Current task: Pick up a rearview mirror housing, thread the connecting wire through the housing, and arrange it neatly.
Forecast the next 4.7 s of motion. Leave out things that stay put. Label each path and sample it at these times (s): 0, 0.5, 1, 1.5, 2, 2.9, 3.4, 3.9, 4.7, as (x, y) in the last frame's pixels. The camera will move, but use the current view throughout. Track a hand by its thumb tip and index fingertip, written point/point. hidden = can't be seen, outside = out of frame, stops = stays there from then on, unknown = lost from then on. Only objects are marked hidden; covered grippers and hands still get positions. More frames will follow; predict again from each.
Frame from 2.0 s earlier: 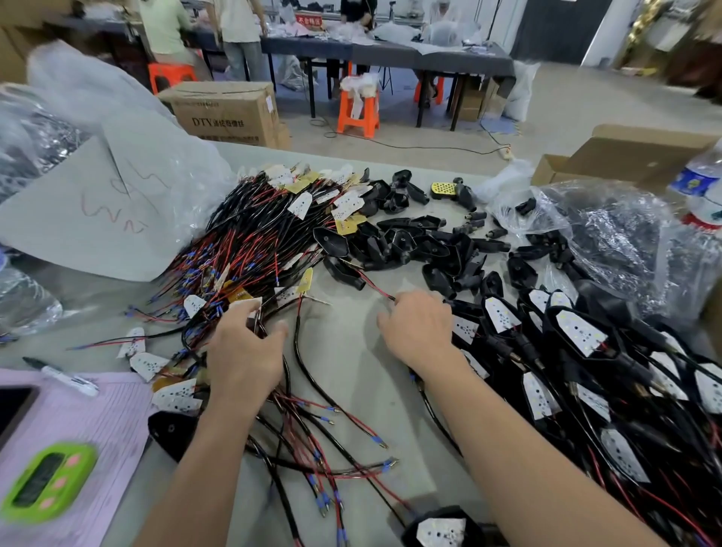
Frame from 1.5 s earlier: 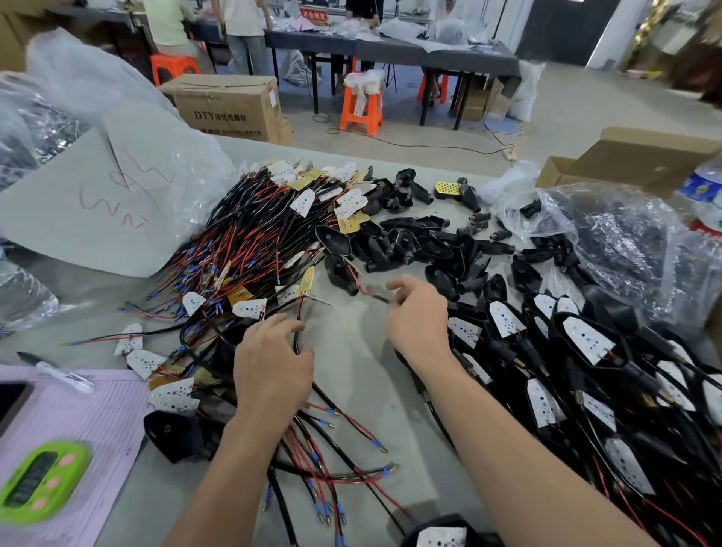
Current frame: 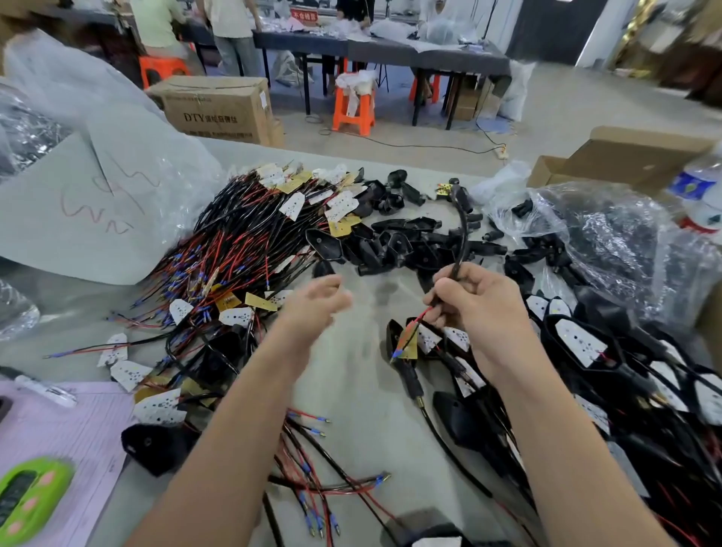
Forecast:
black cable with white LED board: (460, 257) (487, 256) (479, 252) (477, 274) (455, 299) (433, 333) (391, 336) (408, 404) (425, 413)
black mirror housing: (324, 270) (344, 285) (394, 336) (393, 333) (402, 343) (434, 336) (471, 307) (415, 319) (391, 315)
left hand: (354, 298)/(347, 279) (323, 299)/(312, 276) (359, 360)/(332, 330) (365, 356)/(334, 336) (378, 361)/(358, 345) (354, 374)/(338, 352) (306, 369)/(284, 355) (394, 321)/(407, 293) (382, 308)/(391, 285)
right hand: (440, 289)/(434, 286) (457, 291)/(456, 286) (445, 287)/(443, 282) (445, 300)/(443, 299) (423, 313)/(421, 320) (421, 349)/(405, 309) (453, 298)/(445, 290) (411, 307)/(393, 317) (400, 309)/(395, 297)

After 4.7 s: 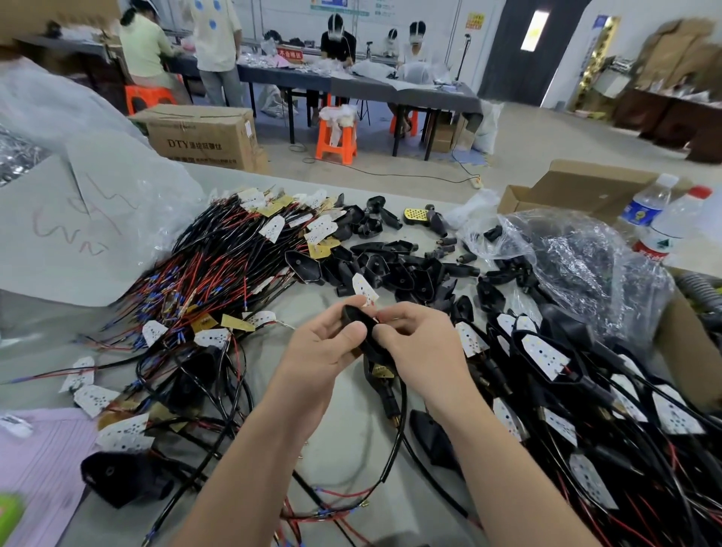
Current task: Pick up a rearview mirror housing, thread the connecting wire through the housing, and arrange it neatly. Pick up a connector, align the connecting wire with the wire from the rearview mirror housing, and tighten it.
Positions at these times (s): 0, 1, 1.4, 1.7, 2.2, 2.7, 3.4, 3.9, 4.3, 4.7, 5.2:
black cable with white LED board: (400, 431) (391, 444) (400, 464) (384, 417) (370, 271) (322, 332) (314, 335) (337, 364) (344, 387) (357, 399) (374, 405)
black mirror housing: (363, 329) (348, 334) (346, 335) (319, 304) (329, 323) (412, 437) (386, 448) (375, 482) (373, 481) (376, 493) (382, 498)
left hand: (358, 326)/(367, 303) (338, 331)/(348, 300) (342, 328)/(347, 300) (306, 302)/(308, 277) (308, 380)/(314, 321) (312, 291)/(329, 290) (285, 255)/(287, 262) (352, 270)/(358, 272) (379, 288)/(382, 279) (395, 297)/(400, 288) (420, 304)/(425, 295)
right hand: (376, 327)/(371, 315) (378, 330)/(367, 302) (364, 338)/(332, 314) (409, 349)/(399, 356) (371, 255)/(351, 260) (346, 372)/(326, 375) (349, 389)/(357, 404) (372, 371)/(377, 379) (551, 267)/(559, 278) (569, 323)/(574, 330) (520, 266)/(512, 267)

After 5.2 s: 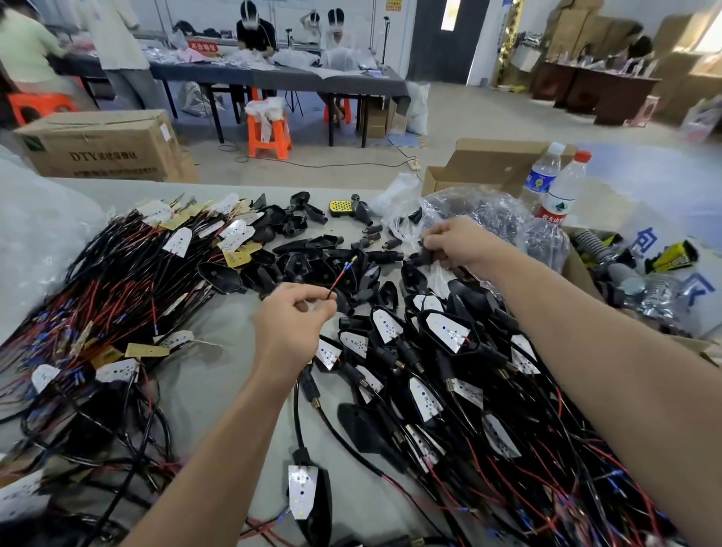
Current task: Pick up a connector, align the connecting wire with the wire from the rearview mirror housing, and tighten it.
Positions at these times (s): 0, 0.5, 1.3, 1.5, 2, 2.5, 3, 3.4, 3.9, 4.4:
black cable with white LED board: (297, 408) (294, 415) (267, 441) (257, 449) (254, 447) (253, 449) (260, 432) (262, 434) (267, 432) (269, 429)
black mirror housing: (310, 500) (308, 500) (306, 498) (306, 497) (320, 502) (322, 500) (328, 502) stops
black connector with brass thread: (424, 256) (367, 290) (339, 336) (348, 332) (347, 332) (329, 346) (334, 342) (334, 342) (318, 355) (316, 350)
left hand: (334, 299)/(336, 290) (297, 316)/(305, 313) (305, 337)/(312, 334) (303, 356)/(310, 346) (298, 354)/(305, 347) (298, 356)/(307, 351) (299, 363)/(300, 350) (304, 373)/(301, 358) (307, 370)/(303, 364) (296, 375)/(297, 367)
right hand: (429, 246)/(423, 248) (357, 302)/(365, 288) (320, 340)/(330, 334) (328, 333)/(331, 331) (334, 337)/(337, 327) (318, 355)/(316, 343) (320, 342)/(329, 334) (312, 348)/(319, 341) (321, 333)/(306, 348) (316, 348)/(325, 342)

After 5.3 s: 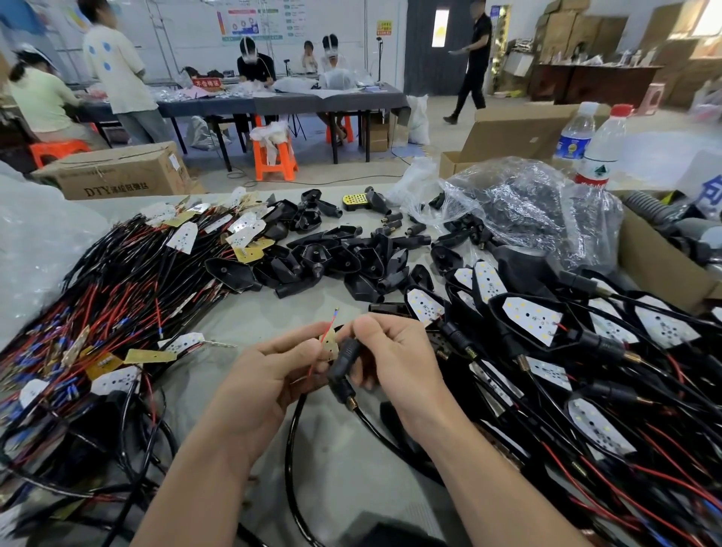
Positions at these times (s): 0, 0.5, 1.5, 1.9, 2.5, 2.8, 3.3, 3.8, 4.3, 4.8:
black cable with white LED board: (290, 442) (330, 430) (343, 433) (339, 427) (336, 429) (323, 434) (338, 433) (323, 445) (327, 445) (320, 441)
black mirror housing: (395, 536) (409, 532) (417, 529) (418, 529) (415, 531) (413, 534) (424, 540) (422, 546) (424, 544) outside
black connector with brass thread: (346, 356) (359, 333) (358, 334) (359, 332) (355, 333) (355, 339) (353, 347) (347, 356) stops
left hand: (317, 346)/(331, 326) (309, 345)/(318, 345) (330, 357)/(332, 357) (318, 346)/(322, 339) (343, 357)/(335, 346) (352, 358)/(350, 336) (340, 360)/(350, 358) (356, 364)/(368, 358) (354, 352)/(374, 367) (347, 343)/(375, 364)
right hand: (356, 321)/(335, 344) (383, 306)/(358, 324) (378, 306)/(360, 321) (380, 306)/(363, 316) (374, 305)/(368, 319) (366, 312)/(366, 330) (385, 296)/(377, 318) (378, 298)/(374, 322) (354, 322)/(357, 341) (371, 297)/(378, 331)

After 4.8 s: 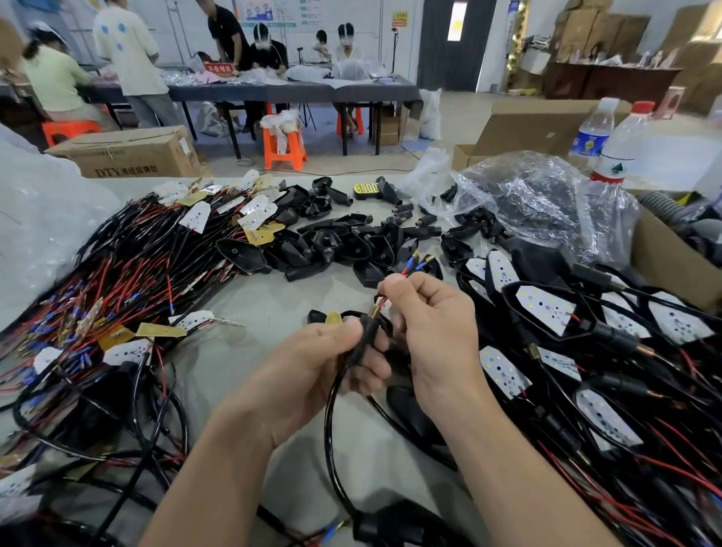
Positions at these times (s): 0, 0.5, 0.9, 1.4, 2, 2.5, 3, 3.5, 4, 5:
black cable with white LED board: (329, 417) (345, 440) (350, 400) (362, 302) (385, 281) (465, 257) (469, 282) (479, 278) (472, 286) (472, 284)
black mirror housing: (415, 528) (412, 515) (393, 522) (307, 470) (318, 430) (334, 339) (321, 337) (322, 340) (320, 341) (322, 314)
black connector with brass thread: (363, 337) (363, 326) (376, 353) (335, 341) (347, 353) (388, 303) (366, 318) (375, 316) (370, 318) (367, 307)
left hand: (360, 323)/(387, 344) (377, 330)/(371, 320) (378, 334)/(399, 371) (333, 321)/(356, 355) (348, 332)/(377, 360) (339, 343)/(355, 346) (334, 319)/(350, 314) (329, 314)/(342, 317) (331, 315)/(347, 315) (320, 309)/(313, 306)
right hand: (384, 280)/(391, 313) (380, 288)/(380, 312) (428, 262)/(417, 278) (373, 295)/(359, 307) (357, 328)/(351, 337) (399, 293)/(398, 285) (377, 298)/(384, 309) (379, 325)/(379, 300) (371, 336)/(366, 311) (368, 323)/(358, 300)

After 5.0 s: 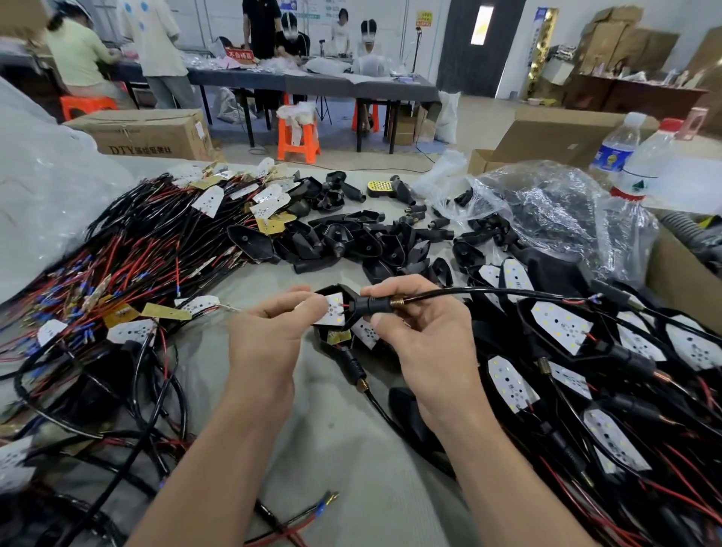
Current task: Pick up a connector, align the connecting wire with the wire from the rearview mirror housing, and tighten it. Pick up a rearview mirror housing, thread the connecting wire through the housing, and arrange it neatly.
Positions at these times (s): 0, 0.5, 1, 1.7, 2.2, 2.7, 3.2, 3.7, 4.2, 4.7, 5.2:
black cable with white LED board: (485, 291) (473, 264) (560, 294) (614, 323) (614, 323) hidden hidden hidden hidden hidden hidden
black mirror housing: (329, 309) (308, 298) (351, 287) (508, 268) stops
black connector with brass thread: (375, 306) (363, 285) (441, 290) (560, 296) (560, 296) hidden hidden hidden hidden hidden hidden
black cable with white LED board: hidden hidden hidden hidden hidden (210, 380) (259, 373) (226, 338) (199, 273) (332, 247) (393, 254)
left hand: (327, 304)/(321, 300) (310, 289)/(315, 303) (315, 284)/(354, 285) (300, 290)/(305, 272) (197, 356)/(183, 344) (183, 280)/(159, 242) (180, 352)/(181, 335) (151, 382)/(128, 341) (124, 353)/(110, 329) (264, 292)/(261, 270) (311, 244)/(305, 253)
right hand: (375, 322)/(368, 297) (358, 300)/(361, 322) (420, 309)/(392, 289) (405, 356)/(381, 333) (276, 354)/(264, 346) (186, 334)/(191, 361) (235, 351)/(207, 364) (209, 360)/(191, 326) (188, 316)/(172, 330) (308, 307)/(292, 318) (370, 327)/(361, 335)

